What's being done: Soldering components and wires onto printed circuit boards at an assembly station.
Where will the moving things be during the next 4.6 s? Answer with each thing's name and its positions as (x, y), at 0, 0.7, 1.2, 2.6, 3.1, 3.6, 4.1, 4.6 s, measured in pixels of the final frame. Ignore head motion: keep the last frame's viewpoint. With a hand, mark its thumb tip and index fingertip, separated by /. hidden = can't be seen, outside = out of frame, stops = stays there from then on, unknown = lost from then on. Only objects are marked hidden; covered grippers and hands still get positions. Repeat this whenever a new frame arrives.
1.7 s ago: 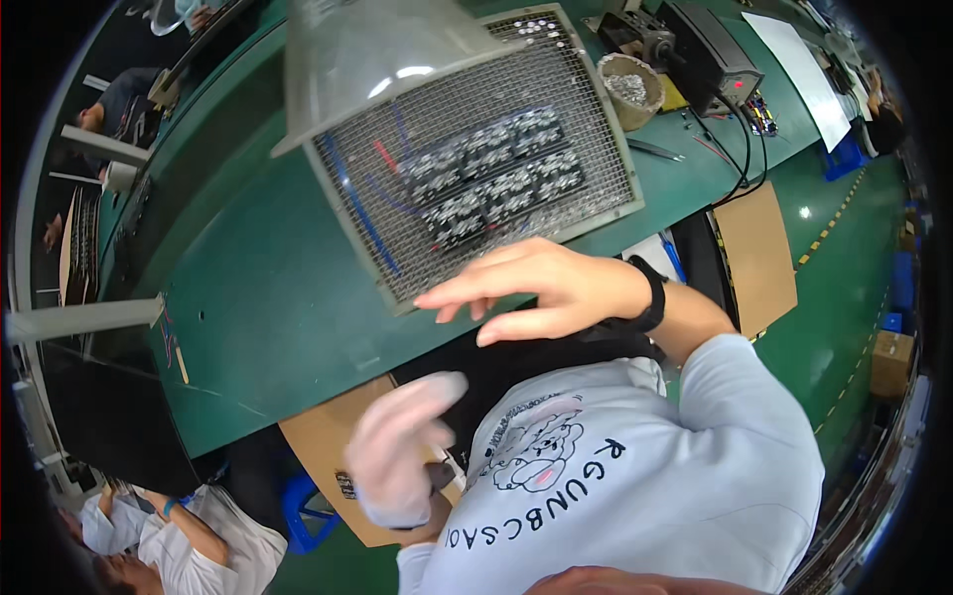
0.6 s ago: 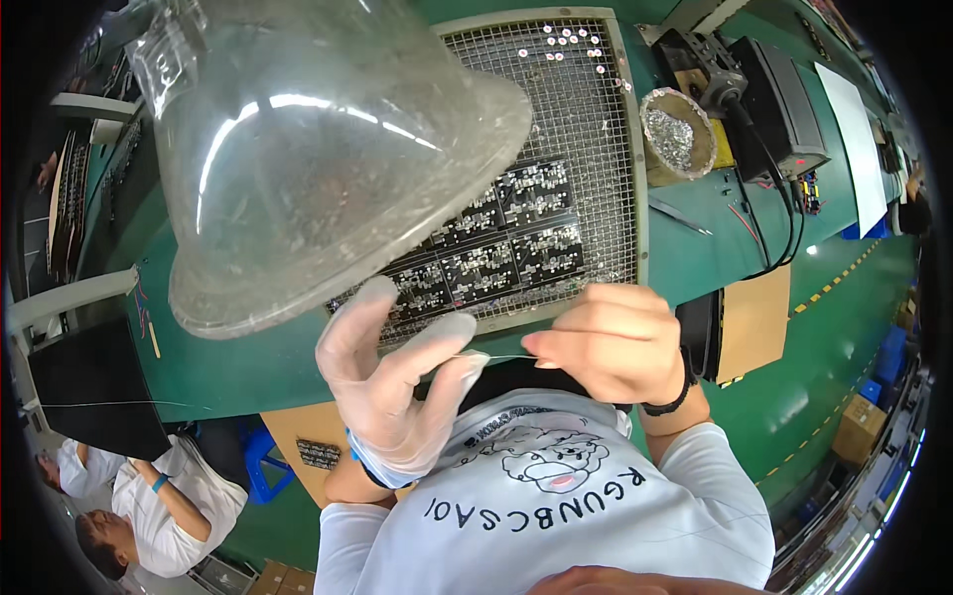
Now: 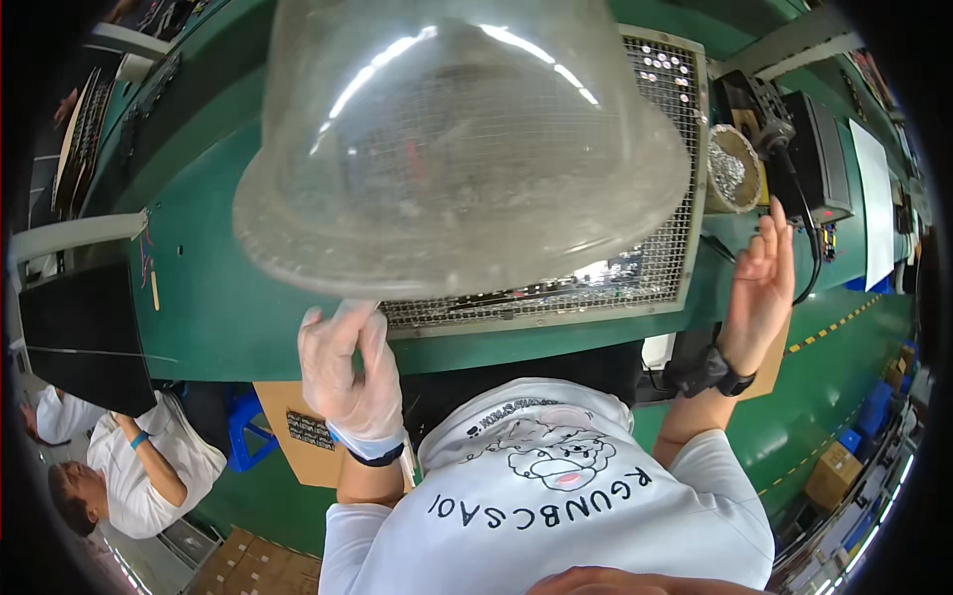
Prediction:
black-handled soldering iron: (779, 146) (774, 154) (625, 327) (534, 344) (533, 348) (524, 359) (521, 362) (532, 352)
thin silver solder wire: (378, 303) (403, 315) (422, 323) (413, 322) stops
left hand: (373, 319)/(370, 308) (377, 340)/(377, 346) (389, 352)/(393, 366) stops
right hand: (789, 235)/(779, 202) (825, 221)/(815, 227) (662, 349)/(674, 311) (556, 361)/(562, 331) (545, 370)/(555, 343) (529, 383)/(542, 351) (525, 385)/(539, 354) (536, 382)/(554, 349)

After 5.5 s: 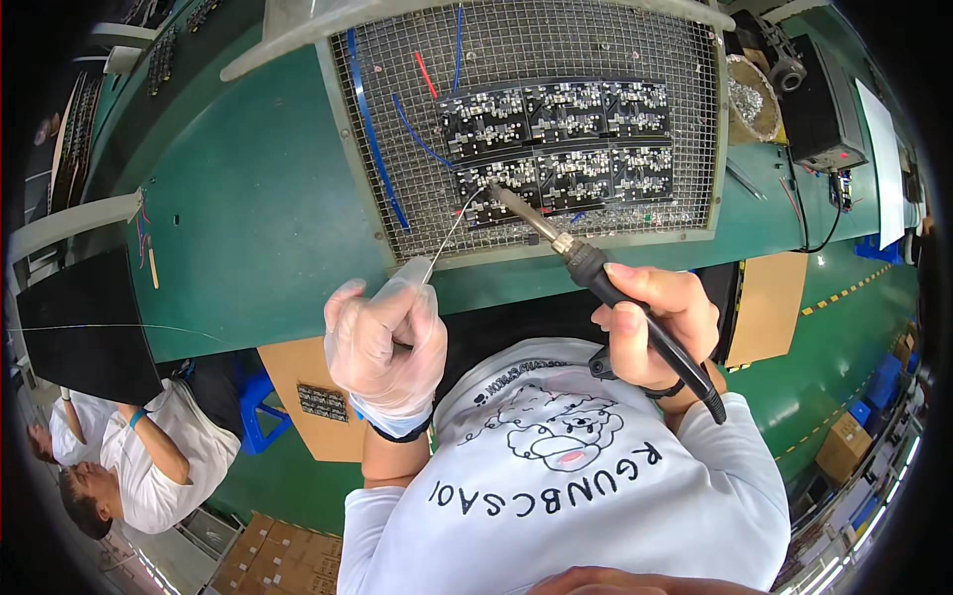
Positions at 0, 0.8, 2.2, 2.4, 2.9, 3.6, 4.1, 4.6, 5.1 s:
black circuit board panel with red and blue wires: (560, 149) (560, 149) (560, 149) (560, 149) (560, 149) (560, 149) (569, 162) (575, 273) (567, 277)
black-handled soldering iron: (591, 269) (608, 246) (667, 252) (663, 250) (652, 253) (676, 255) (755, 174) (752, 200) (748, 210)
thin silver solder wire: (441, 250) (442, 242) (480, 237) (488, 227) (494, 226) hidden hidden (183, 331) (183, 331)
left hand: (407, 290)/(416, 295) (420, 286)/(426, 274) (457, 265)/(457, 268) (470, 255)/(469, 245) (478, 256)/(479, 238) (431, 257)/(430, 223) (509, 226)/(445, 178) (489, 259)/(413, 262) (467, 260)/(432, 237)
right hand: (594, 305)/(612, 268) (615, 277)/(622, 250) (673, 269)/(690, 256) (668, 266)/(687, 256) (652, 273)/(674, 260) (687, 281)/(705, 258) (685, 202)/(740, 154) (677, 255)/(742, 224) (670, 256)/(735, 237)

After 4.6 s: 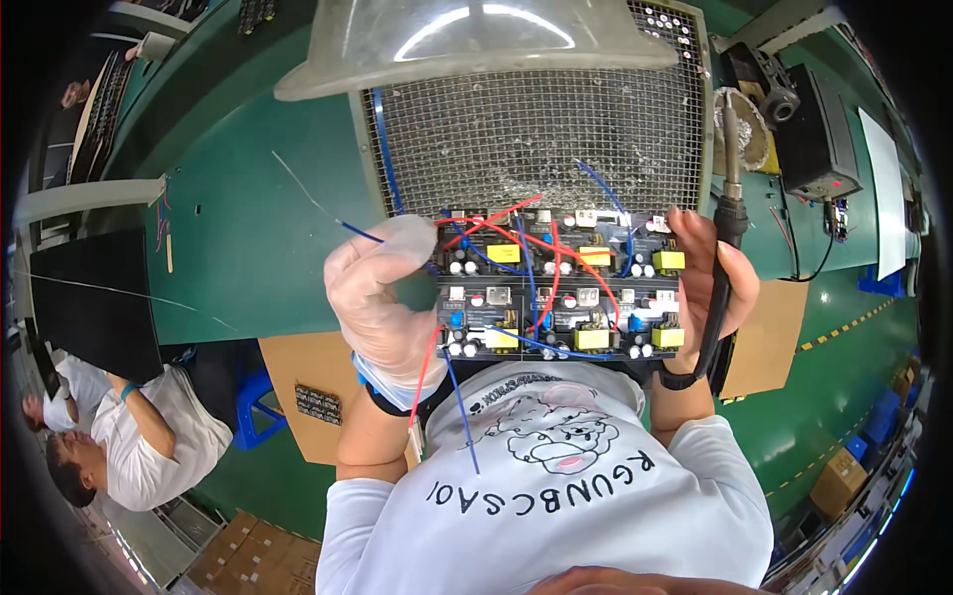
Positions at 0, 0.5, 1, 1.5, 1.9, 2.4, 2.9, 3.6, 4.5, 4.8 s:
black circuit board panel with red and blue wires: (557, 284) (550, 287) (554, 272) (553, 281) (551, 283) (550, 280) (455, 203) (466, 201) stops
black-handled soldering iron: (730, 223) (725, 233) (686, 232) (690, 234) (691, 238) (694, 234) (749, 255) (632, 295) (607, 288) (609, 289)
left hand: (482, 269)/(414, 263) (462, 268)/(432, 243) (469, 390)/(462, 229) (510, 312)/(516, 247) (497, 314)/(514, 240) (480, 295)/(515, 228) (480, 271)/(486, 211) (490, 245)/(505, 202) (503, 246)/(503, 210) (505, 249)/(504, 213)
right hand: (658, 275)/(718, 246) (651, 275)/(710, 256) (643, 262)/(666, 244) (639, 271)/(666, 256) (636, 273)/(664, 262) (634, 275)/(670, 258) (764, 350)/(754, 272) (652, 337)/(652, 295) (615, 319)/(615, 298) (621, 316)/(621, 300)

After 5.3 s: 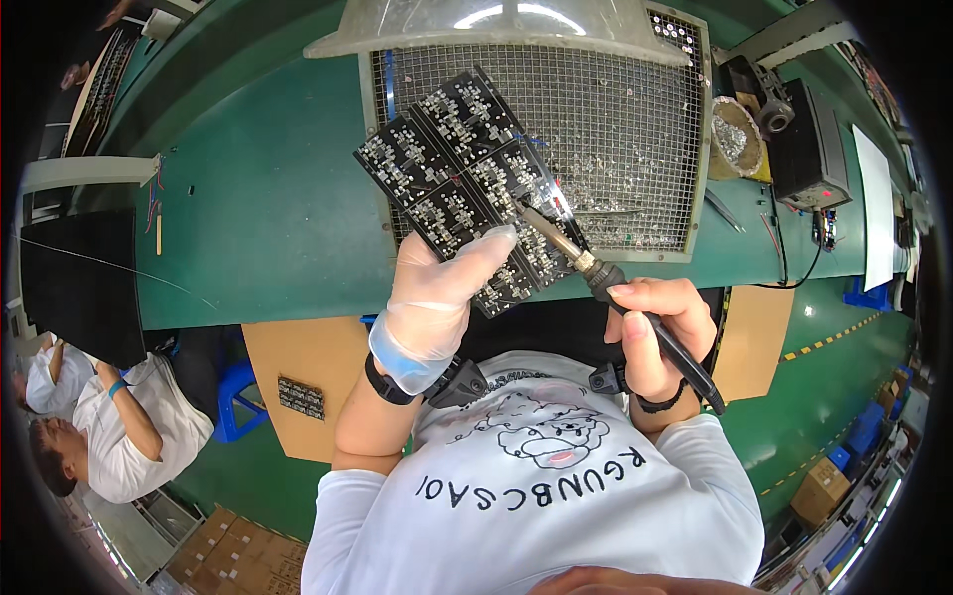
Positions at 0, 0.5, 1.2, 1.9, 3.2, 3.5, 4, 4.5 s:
black circuit board panel with red and blue wires: (469, 189) (468, 189) (417, 194) (553, 220) (548, 175) stops
black-handled soldering iron: (609, 283) (638, 287) (701, 262) (672, 220) (689, 175) (717, 217) (586, 380) (602, 359)
left hand: (508, 238)/(508, 204) (494, 237)/(509, 200) (469, 243)/(439, 167) (474, 247)/(541, 160) (448, 199)/(427, 136) (430, 202)/(401, 128) (341, 243)/(312, 185) (339, 252)/(318, 194)
right hand: (618, 310)/(617, 294) (652, 320)/(653, 297) (710, 299)/(713, 277) (643, 259)/(669, 224) (640, 205)/(674, 168) (690, 267)/(703, 236) (632, 436)/(657, 450) (622, 427)/(644, 444)

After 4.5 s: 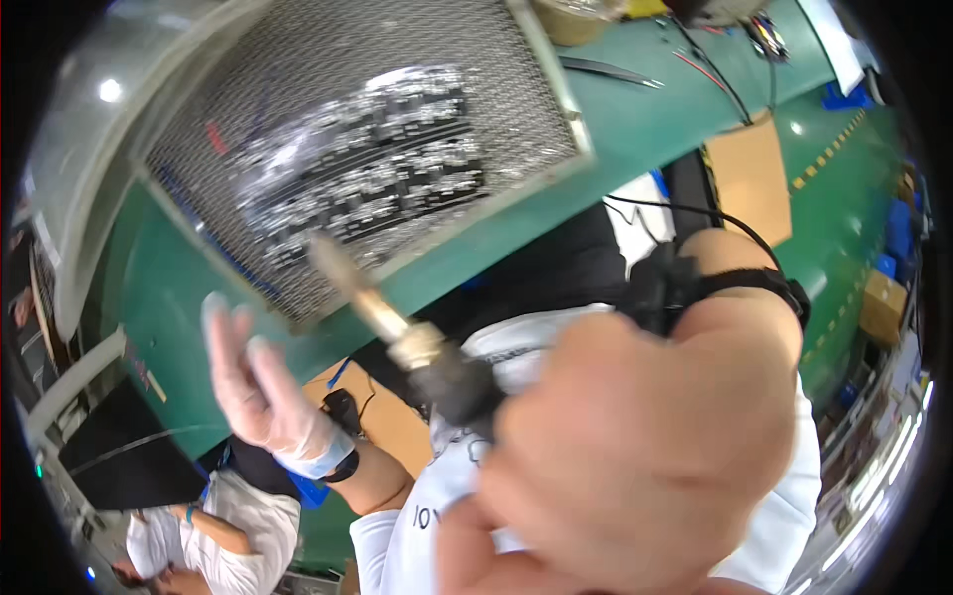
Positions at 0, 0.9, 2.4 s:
black-handled soldering iron: (459, 387) (501, 166) (493, 233)
thin silver solder wire: (182, 430) (182, 430) (393, 242)
left hand: (254, 348)/(211, 314) (275, 294)/(218, 256) (369, 319)/(378, 285)
right hand: (520, 454)/(546, 478) (523, 236)/(530, 206) (512, 255)/(489, 230)

